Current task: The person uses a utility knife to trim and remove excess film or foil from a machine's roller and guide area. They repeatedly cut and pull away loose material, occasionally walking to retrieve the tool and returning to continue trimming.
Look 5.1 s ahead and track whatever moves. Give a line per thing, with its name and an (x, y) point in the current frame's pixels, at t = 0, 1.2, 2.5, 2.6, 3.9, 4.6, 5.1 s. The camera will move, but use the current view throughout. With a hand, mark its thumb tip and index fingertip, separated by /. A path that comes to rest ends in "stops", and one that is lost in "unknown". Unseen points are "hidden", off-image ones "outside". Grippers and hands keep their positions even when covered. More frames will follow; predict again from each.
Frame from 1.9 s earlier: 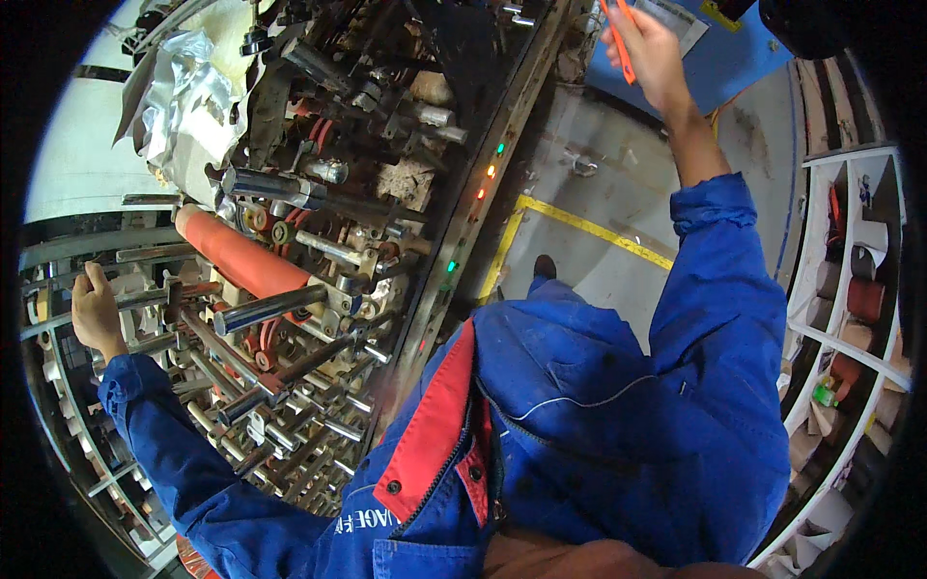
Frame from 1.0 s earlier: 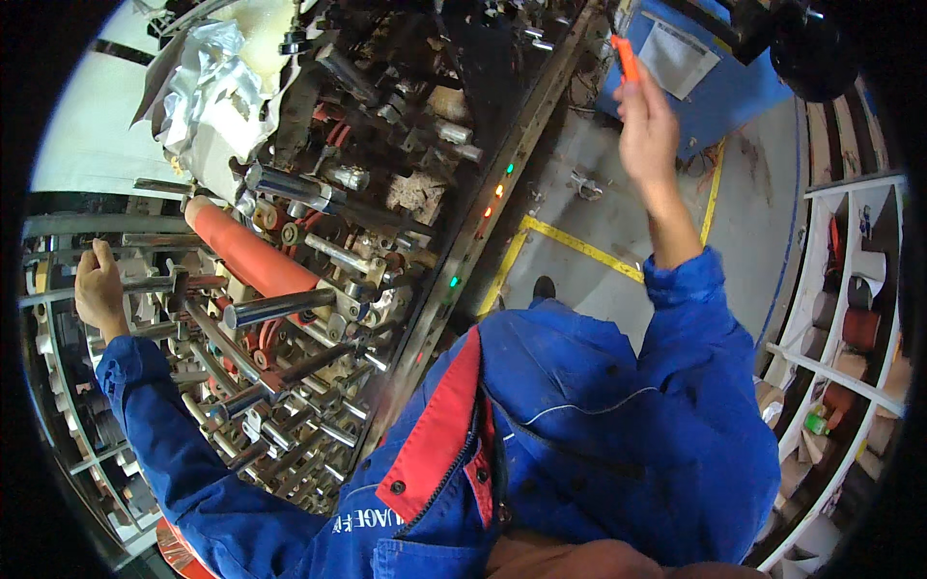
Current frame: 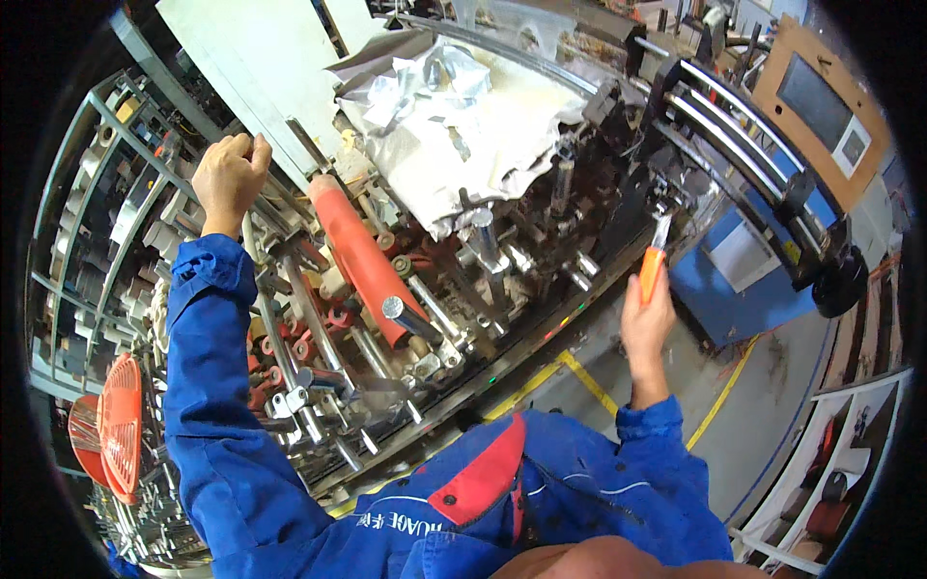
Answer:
orange utility knife: (653, 263) (634, 275) (633, 355) (636, 352) (628, 124) (453, 10) (458, 6)
right hand: (635, 275)/(659, 256) (638, 266)/(621, 266) (610, 362)/(615, 357) (615, 359)/(620, 351) (603, 154)/(626, 122) (454, 22)/(475, 12) (461, 15)/(476, 14)

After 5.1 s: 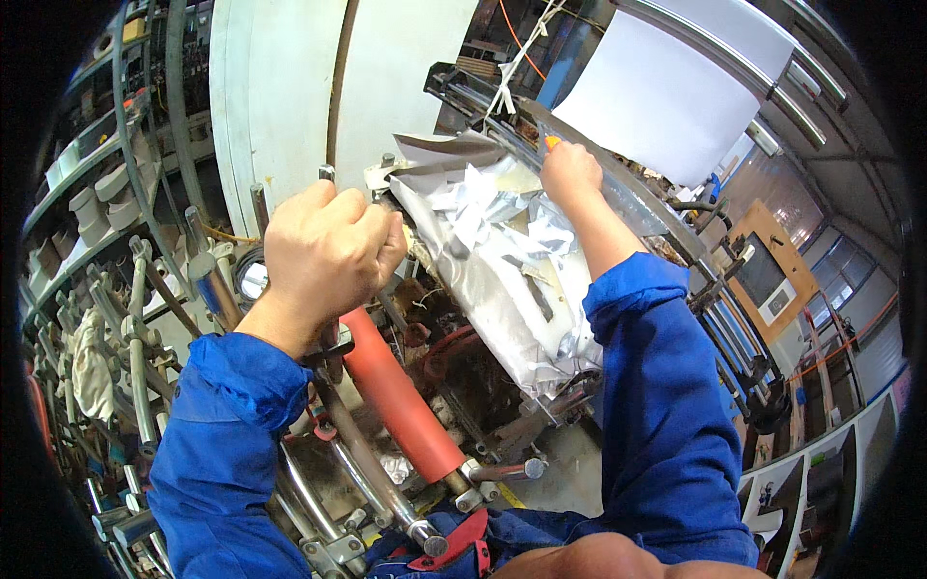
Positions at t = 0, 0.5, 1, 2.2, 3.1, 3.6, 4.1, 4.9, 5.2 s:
orange utility knife: (552, 143) (550, 143) (550, 145) (618, 180) (672, 215) (751, 332) (699, 392) (682, 403) (685, 374)
left hand: (391, 214)/(365, 236) (388, 216)/(364, 240) (389, 222)/(364, 240) (399, 216)/(374, 229) (396, 207)/(367, 224) (366, 196)/(336, 221) (333, 185)/(303, 208) (312, 176)/(275, 196) (315, 178)/(280, 197)
right hand: (553, 155)/(560, 158) (550, 157)/(556, 160) (552, 158)/(556, 160) (619, 183)/(634, 191) (675, 223)/(676, 222) (754, 349)/(745, 330) (699, 407)/(695, 388) (682, 412)/(676, 400) (695, 363)/(685, 369)

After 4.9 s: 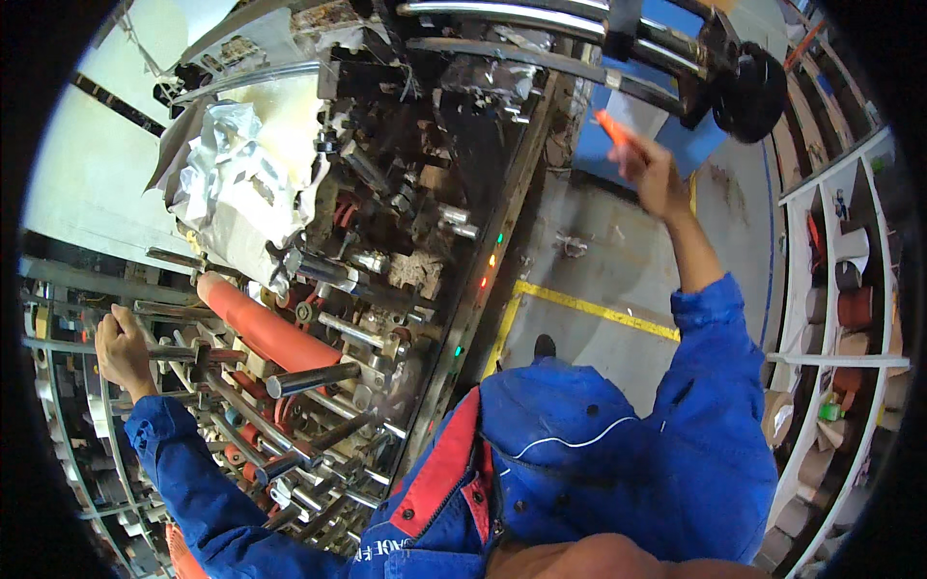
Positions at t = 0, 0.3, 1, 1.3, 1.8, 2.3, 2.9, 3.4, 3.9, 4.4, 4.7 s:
orange utility knife: (613, 130) (587, 91) (607, 84) (542, 148) (615, 342) (566, 298) (601, 320) (579, 313) (576, 323) stops
right hand: (616, 144)/(605, 130) (591, 68)/(583, 84) (594, 86)/(591, 87) (564, 158)/(550, 138) (612, 351)/(612, 346) (564, 307)/(561, 294) (604, 334)/(601, 326) (582, 328)/(576, 317) (582, 338)/(574, 320) stops

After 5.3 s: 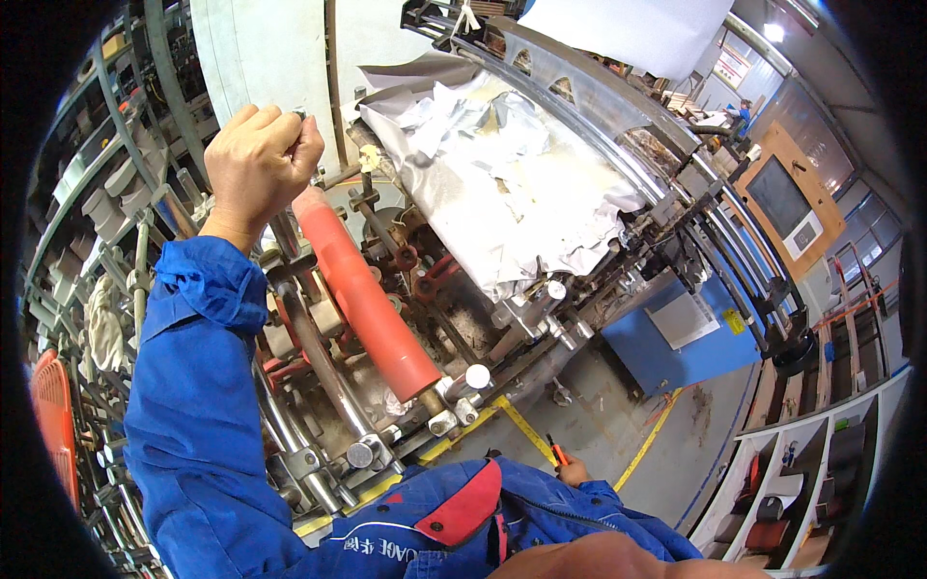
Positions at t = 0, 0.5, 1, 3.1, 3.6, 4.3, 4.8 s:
orange utility knife: (559, 453) (558, 454) (557, 454) (557, 454) (557, 454) (573, 444) (695, 297)
right hand: (556, 468)/(555, 452) (556, 468)/(555, 452) (556, 468)/(554, 450) (556, 465)/(552, 454) (555, 466)/(552, 454) (568, 456)/(568, 442) (698, 329)/(700, 283)

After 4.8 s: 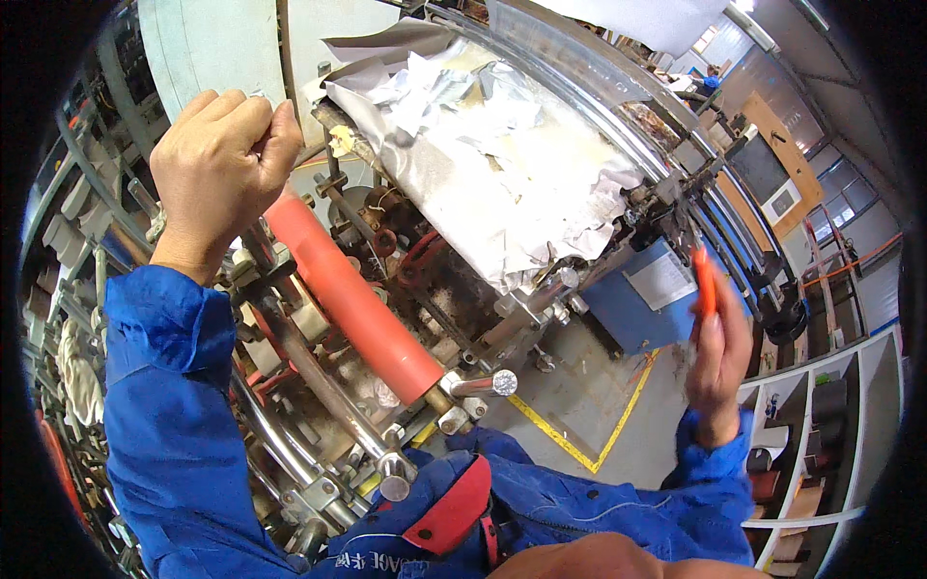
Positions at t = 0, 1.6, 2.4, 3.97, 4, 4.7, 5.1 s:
orange utility knife: (704, 279) (502, 21) (537, 24) (679, 309) (679, 306) (650, 316) (695, 265)
right hand: (709, 311)/(708, 265) (507, 39)/(513, 33) (540, 30)/(554, 39) (689, 312)/(671, 304) (688, 307)/(670, 299) (664, 308)/(650, 305) (694, 266)/(702, 252)

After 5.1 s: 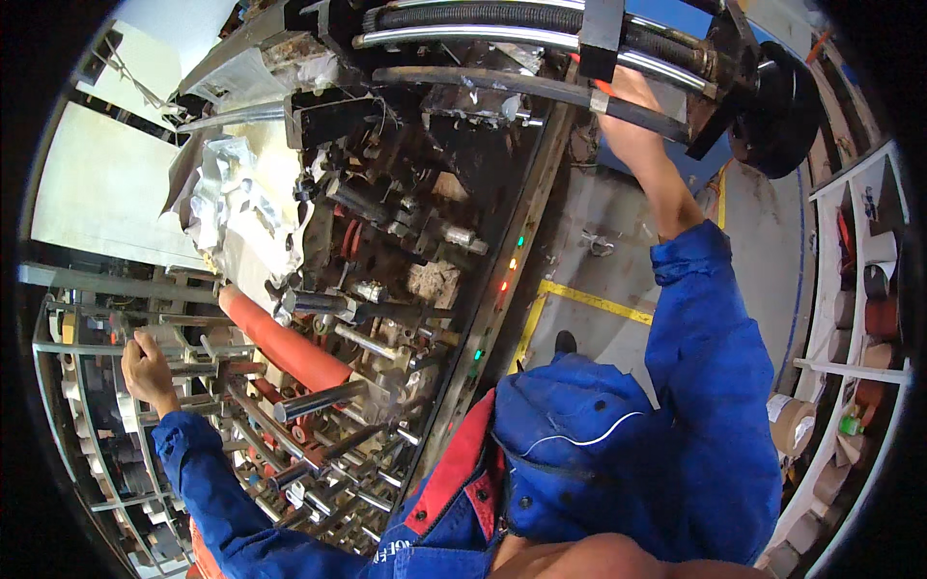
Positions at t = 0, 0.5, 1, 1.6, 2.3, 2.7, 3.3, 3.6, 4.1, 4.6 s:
orange utility knife: (598, 84) (595, 119) (515, 198) (474, 170) (455, 136) (473, 165) (501, 291) (494, 314) (464, 165) (474, 134)
right hand: (599, 87)/(593, 61) (599, 134)/(581, 100) (514, 219)/(504, 206) (471, 178)/(463, 196) (444, 152)/(459, 160) (466, 179)/(472, 188) (518, 288)/(497, 316) (515, 316)/(491, 343) (451, 188)/(474, 177) (458, 153)/(485, 144)

